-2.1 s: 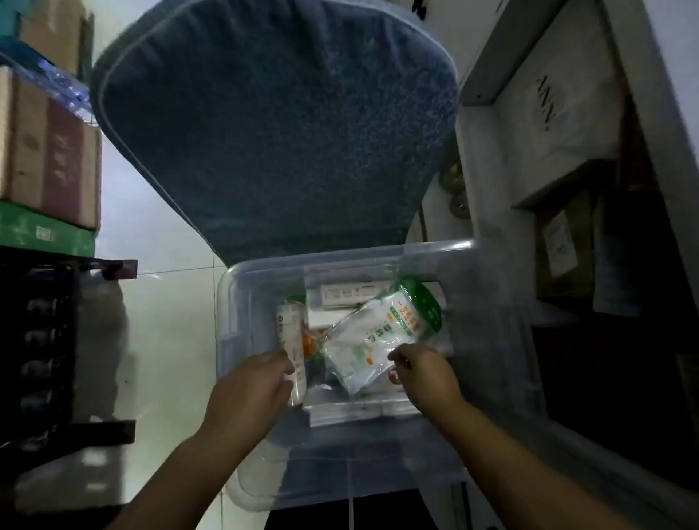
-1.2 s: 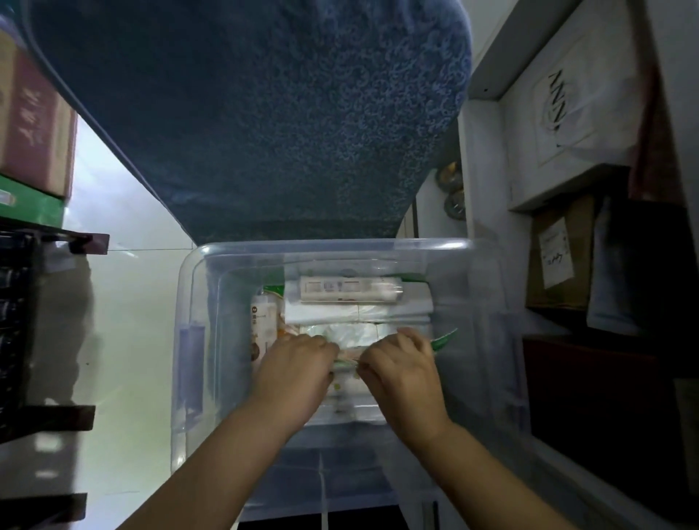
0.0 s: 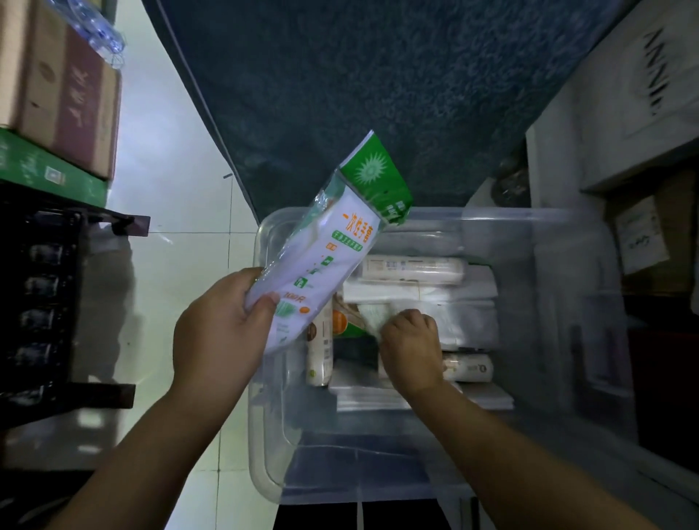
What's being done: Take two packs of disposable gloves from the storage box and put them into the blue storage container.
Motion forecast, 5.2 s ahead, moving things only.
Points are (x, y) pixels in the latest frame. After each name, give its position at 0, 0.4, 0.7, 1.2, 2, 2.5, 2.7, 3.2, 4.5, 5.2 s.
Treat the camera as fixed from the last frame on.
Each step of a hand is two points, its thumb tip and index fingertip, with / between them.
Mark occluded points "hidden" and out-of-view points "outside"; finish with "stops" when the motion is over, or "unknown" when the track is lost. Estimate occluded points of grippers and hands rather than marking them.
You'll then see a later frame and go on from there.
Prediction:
green and white pack of disposable gloves: (325, 246) (325, 274) (380, 270) hidden hidden hidden hidden hidden hidden hidden
green and white pack of disposable gloves: (374, 319) (453, 383) hidden hidden hidden hidden hidden hidden hidden hidden
left hand: (269, 294)/(271, 291) (254, 308)/(255, 304) (308, 316)/(326, 277) outside unknown
right hand: (390, 352)/(389, 348) (491, 372)/(489, 348) outside unknown

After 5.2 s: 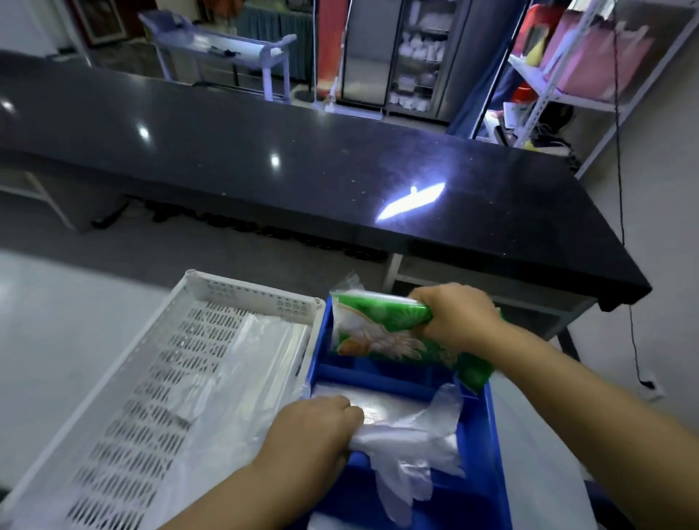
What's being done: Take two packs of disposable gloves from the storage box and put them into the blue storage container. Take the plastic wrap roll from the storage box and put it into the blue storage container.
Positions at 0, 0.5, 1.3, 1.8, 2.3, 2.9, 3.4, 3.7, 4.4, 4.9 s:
green and white pack of disposable gloves: (406, 333) (406, 343) (394, 342) (401, 327) stops
loose clear plastic gloves: (404, 446) (408, 440) (413, 434) (413, 337) (401, 360) (399, 361) (390, 360) (389, 365) (378, 377) (378, 377)
left hand: (326, 493)/(331, 460) (344, 429)/(351, 423) (363, 421)/(369, 412) (394, 327)/(393, 322) (363, 360)/(365, 360) (357, 371)/(371, 360) (358, 345)/(356, 322) (362, 369)/(366, 360) (336, 359)/(342, 352) (256, 401)/(261, 394)
right hand: (413, 328)/(412, 315) (395, 326)/(394, 295) (397, 328)/(395, 286) (424, 338)/(426, 330) (423, 372)/(424, 374) (428, 377)/(425, 369) (416, 369)/(405, 328) (406, 369)/(401, 356) (434, 364)/(431, 370) (388, 382)/(384, 387)

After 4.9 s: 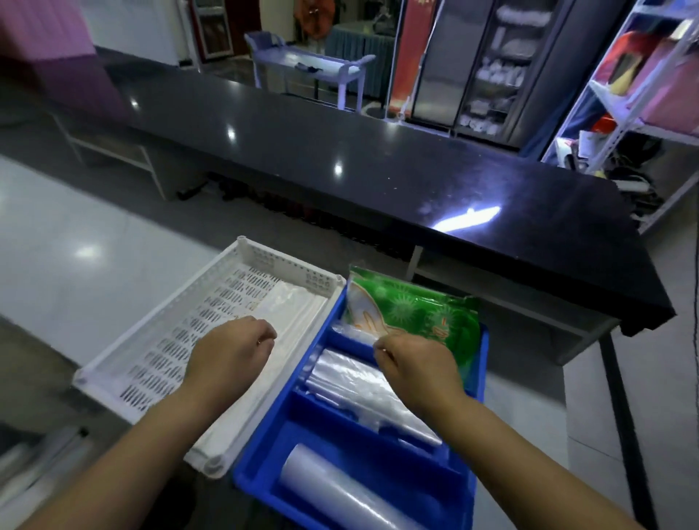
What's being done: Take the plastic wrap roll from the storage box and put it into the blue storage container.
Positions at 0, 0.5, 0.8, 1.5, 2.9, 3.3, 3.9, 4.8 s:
white labelled plastic wrap roll: hidden hidden (39, 517) (39, 517) outside outside outside (6, 336)
left hand: (267, 336)/(273, 333) outside outside outside outside outside outside outside
right hand: (378, 344)/(376, 352) (40, 430)/(63, 430) outside outside outside outside outside (29, 421)/(33, 364)

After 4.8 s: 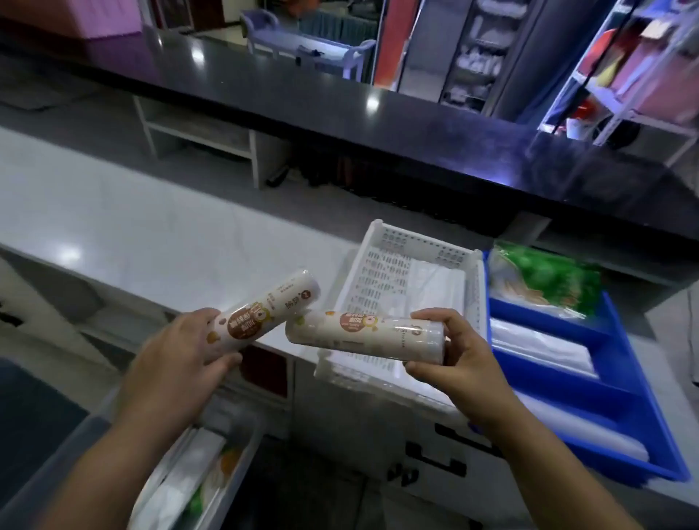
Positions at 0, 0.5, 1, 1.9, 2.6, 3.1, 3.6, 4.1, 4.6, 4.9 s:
white labelled plastic wrap roll: (253, 317) (448, 326) (472, 327) (478, 319) (602, 409) (612, 425) (561, 414) (561, 414) hidden hidden
white labelled plastic wrap roll: (366, 333) (613, 375) (581, 390) (609, 392) (609, 392) (609, 392) (609, 392) hidden hidden hidden
unlabelled clear plastic wrap roll: (579, 428) (579, 428) (579, 428) (574, 396) outside outside (582, 407) (578, 411) (567, 397) (567, 397)
left hand: (237, 359)/(222, 319) (459, 360)/(450, 322) (476, 356)/(474, 324) (466, 344)/(471, 315) (586, 408)/(580, 386) (577, 393)/(574, 383) (505, 335)/(501, 330) (491, 352)/(486, 348) (389, 425)/(390, 424) outside
right hand: (405, 371)/(411, 323) (653, 415)/(656, 372) (619, 425)/(601, 383) (572, 410)/(587, 389) outside outside (546, 404)/(534, 364) (542, 406)/(531, 362) (477, 408)/(462, 380) (314, 451)/(303, 436)

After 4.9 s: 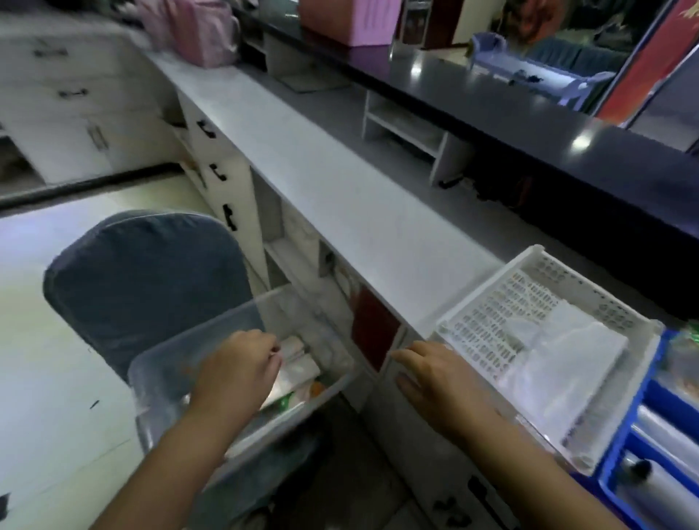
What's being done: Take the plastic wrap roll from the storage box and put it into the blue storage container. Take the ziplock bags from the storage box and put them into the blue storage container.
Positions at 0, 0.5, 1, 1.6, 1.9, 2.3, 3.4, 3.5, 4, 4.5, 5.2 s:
folded bundle of translucent bags: hidden (266, 425) (266, 425) (254, 425) (256, 414) (225, 366) (203, 370) (212, 358) (197, 327) (255, 320) (509, 390)
folded bundle of translucent bags: hidden (278, 376) (278, 376) (278, 376) (278, 376) (278, 376) (269, 364) (259, 357) (225, 320) (280, 321) (538, 394)
left hand: (276, 354)/(275, 356) (129, 368)/(135, 367) (157, 422)/(162, 408) (170, 419)/(170, 418) (173, 426)/(173, 419) (218, 361)/(215, 368) (193, 371)/(194, 370) (200, 361)/(201, 359) (183, 319)/(184, 313) (243, 308)/(248, 296) (524, 344)/(517, 337)
right hand: (396, 379)/(392, 365) (262, 354)/(261, 344) (266, 382)/(260, 386) (253, 410)/(251, 411) (257, 402)/(255, 405) (225, 364)/(218, 361) (263, 359)/(268, 356) (254, 353)/(255, 348) (214, 306)/(207, 319) (244, 321)/(253, 301) (498, 451)/(509, 425)

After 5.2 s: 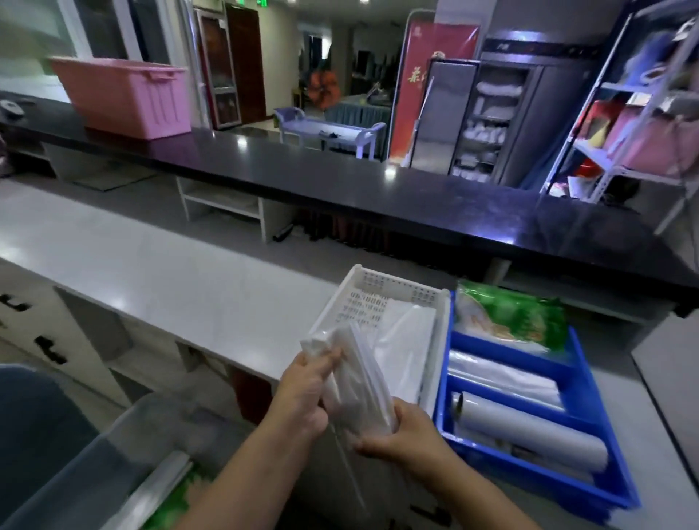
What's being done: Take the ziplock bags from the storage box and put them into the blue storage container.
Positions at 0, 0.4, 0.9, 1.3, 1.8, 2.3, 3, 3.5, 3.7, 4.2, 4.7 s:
folded bundle of translucent bags: (352, 393) (520, 382) (588, 348) (581, 341) (574, 331) (518, 367) (519, 353) (523, 352) (524, 352) stops
folded bundle of translucent bags: (374, 385) (526, 371) (601, 344) (596, 338) (585, 327) (517, 358) (518, 344) (523, 345) (524, 345) (528, 339) (528, 339)
flat stack of shiny clear bags: (505, 380) (505, 380) (505, 380) (511, 386) (521, 383) (532, 392) (529, 384) (521, 378) (519, 377) (520, 369) (520, 369)
left hand: (344, 351)/(340, 347) (464, 334)/(457, 327) (500, 363)/(503, 357) (484, 370)/(492, 358) (506, 367)/(505, 364) (515, 379)/(514, 377) (499, 380)/(501, 374) (475, 378)/(487, 367) (468, 369)/(478, 359) (469, 334)/(470, 330) (421, 368)/(423, 369)
right hand: (351, 451)/(356, 423) (528, 417)/(529, 402) (594, 367)/(604, 360) (588, 359)/(601, 351) (585, 349)/(591, 340) (536, 375)/(539, 367) (531, 351)/(522, 342) (541, 367)/(533, 367) (547, 369)/(542, 367) (549, 345)/(548, 349) (490, 355)/(490, 360)

